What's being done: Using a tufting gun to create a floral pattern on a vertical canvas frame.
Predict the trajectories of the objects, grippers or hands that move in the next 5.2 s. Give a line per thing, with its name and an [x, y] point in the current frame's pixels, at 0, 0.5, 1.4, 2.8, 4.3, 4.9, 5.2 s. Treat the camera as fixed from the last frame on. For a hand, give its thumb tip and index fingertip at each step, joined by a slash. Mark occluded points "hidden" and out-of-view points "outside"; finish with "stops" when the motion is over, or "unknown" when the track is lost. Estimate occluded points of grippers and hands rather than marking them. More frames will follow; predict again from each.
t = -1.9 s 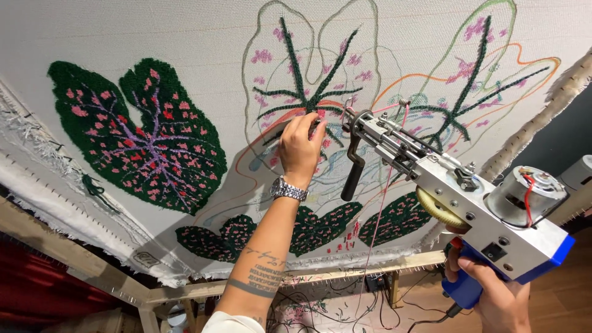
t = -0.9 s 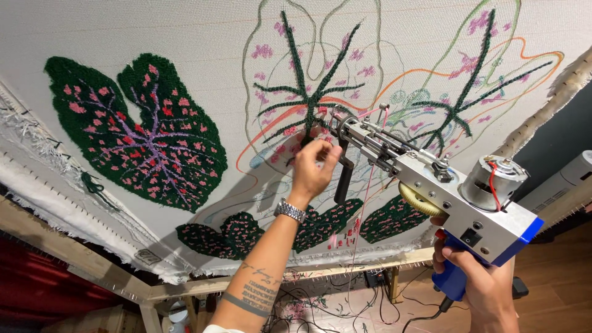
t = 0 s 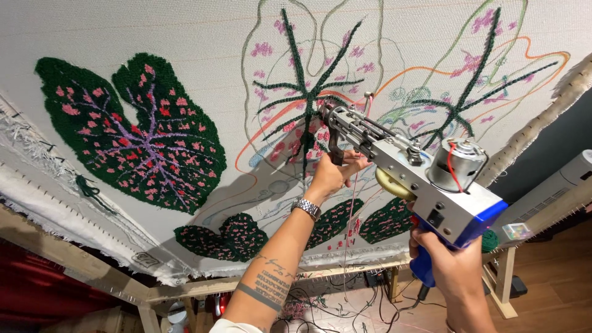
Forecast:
silver and blue tufting gun: [415, 181] [403, 178] [419, 177] [435, 185] [429, 182] [469, 194] [477, 198]
left hand: [364, 160]/[360, 159] [356, 155]/[350, 152] [362, 158]/[358, 147] [377, 172]/[375, 169] [369, 163]/[367, 158] [389, 166]/[391, 165] [340, 124]/[323, 116]
right hand: [422, 231]/[425, 211] [403, 226]/[406, 215] [423, 231]/[424, 209] [447, 241]/[444, 212] [433, 238]/[430, 216] [480, 260]/[471, 228] [488, 265]/[485, 228]

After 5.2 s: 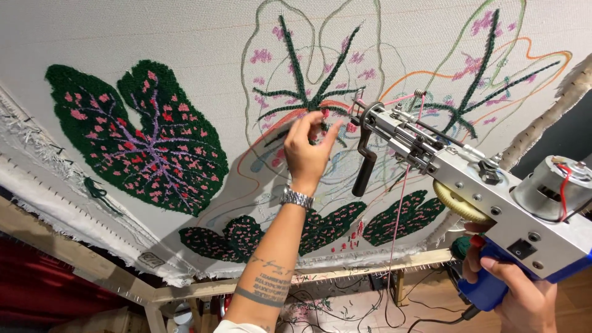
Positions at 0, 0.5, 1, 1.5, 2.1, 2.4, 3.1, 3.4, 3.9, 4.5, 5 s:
silver and blue tufting gun: [479, 196] [467, 195] [454, 193] [453, 192] [454, 194] [451, 195] [451, 195] [451, 193] [447, 192] [443, 191] [419, 182]
left hand: [342, 124]/[325, 116] [324, 119]/[322, 115] [328, 123]/[321, 118] [324, 121]/[318, 117] [320, 123]/[312, 117] [323, 123]/[321, 116] [327, 123]/[322, 120] [327, 127]/[322, 125] [322, 136]/[320, 130] [372, 180]/[372, 171] [367, 168]/[365, 164]
right hand: [491, 262]/[487, 226] [482, 262]/[480, 228] [468, 260]/[462, 231] [468, 260]/[462, 225] [471, 262]/[465, 227] [470, 263]/[463, 230] [469, 264]/[463, 230] [470, 262]/[465, 224] [466, 260]/[462, 221] [461, 255]/[458, 217] [429, 238]/[432, 214]

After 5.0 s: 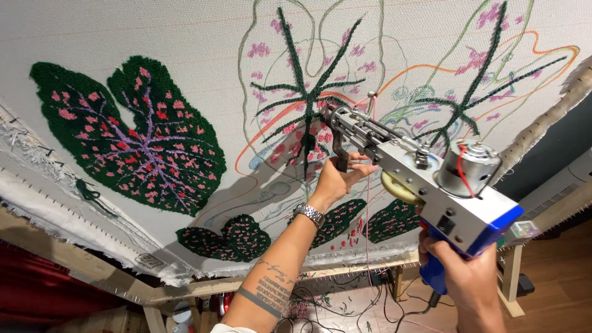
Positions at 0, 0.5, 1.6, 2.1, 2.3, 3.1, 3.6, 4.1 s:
silver and blue tufting gun: [422, 182] [413, 181] [411, 180] [417, 175] [420, 175] [458, 190] [446, 186] [441, 182]
left hand: [369, 168]/[366, 163] [364, 163]/[363, 163] [363, 161]/[355, 155] [366, 155]/[361, 147] [366, 156]/[362, 148] [387, 174]/[389, 171] [384, 174]/[381, 170] [383, 171]/[381, 169]
right hand: [432, 240]/[435, 215] [420, 237]/[422, 220] [417, 237]/[416, 218] [420, 233]/[418, 215] [424, 233]/[422, 218] [469, 254]/[464, 236] [460, 251]/[460, 215] [455, 244]/[451, 214]

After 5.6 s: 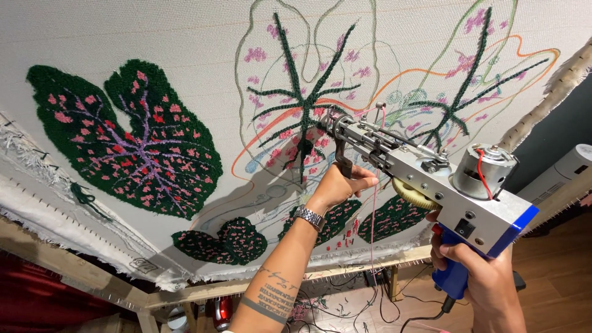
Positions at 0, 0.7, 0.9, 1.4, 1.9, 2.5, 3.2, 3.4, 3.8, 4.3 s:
silver and blue tufting gun: [434, 184] [436, 189] [423, 184] [389, 179] [400, 178] [414, 181] [450, 196] [447, 193] [439, 187] [416, 180]
left hand: [375, 181]/[373, 181] [379, 183]/[376, 178] [373, 173]/[369, 170] [352, 160]/[353, 158] [354, 159]/[350, 155] [364, 160]/[359, 155] [380, 178]/[385, 179] [382, 185]/[381, 187] [378, 182]/[377, 181] [371, 165]/[367, 162]
right hand: [447, 245]/[443, 215] [449, 252]/[442, 219] [433, 242]/[431, 220] [395, 234]/[411, 209] [400, 231]/[401, 217] [418, 236]/[419, 219] [466, 261]/[462, 236] [465, 260]/[460, 238] [455, 249]/[450, 216] [424, 238]/[426, 219]

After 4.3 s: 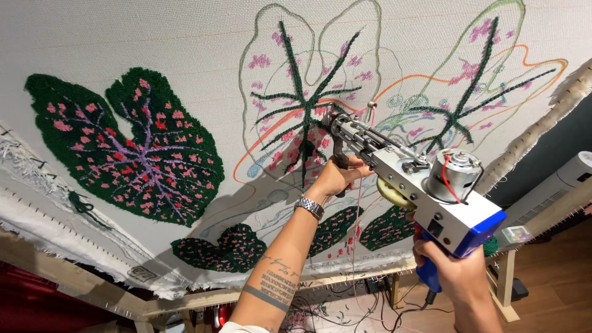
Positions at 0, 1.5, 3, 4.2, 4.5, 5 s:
silver and blue tufting gun: [413, 185] [469, 203] [423, 182] [463, 206] [457, 199] [452, 197]
left hand: [368, 169]/[364, 167] [385, 187]/[389, 189] [367, 163]/[367, 163] [387, 186]/[380, 166] [385, 183]/[378, 176] [383, 182]/[379, 179]
right hand: [422, 243]/[423, 224] [489, 271]/[480, 235] [436, 238]/[431, 215] [484, 272]/[474, 239] [481, 263]/[471, 244] [475, 261]/[462, 227]

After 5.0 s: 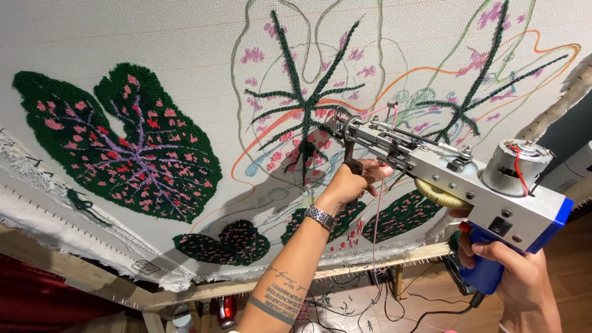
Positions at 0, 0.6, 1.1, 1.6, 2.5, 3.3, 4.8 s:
silver and blue tufting gun: [459, 185] [439, 181] [427, 177] [435, 175] [437, 171] [474, 191] [444, 177]
left hand: [388, 171]/[384, 168] [379, 167]/[377, 166] [370, 159]/[369, 160] [371, 155]/[369, 151] [376, 151]/[373, 148] [394, 171]/[398, 174] [386, 163]/[385, 162]
right hand: [482, 249]/[469, 216] [454, 239]/[449, 220] [440, 232]/[433, 210] [448, 231]/[441, 210] [448, 228]/[440, 203] [496, 260]/[484, 222] [462, 237]/[454, 210]

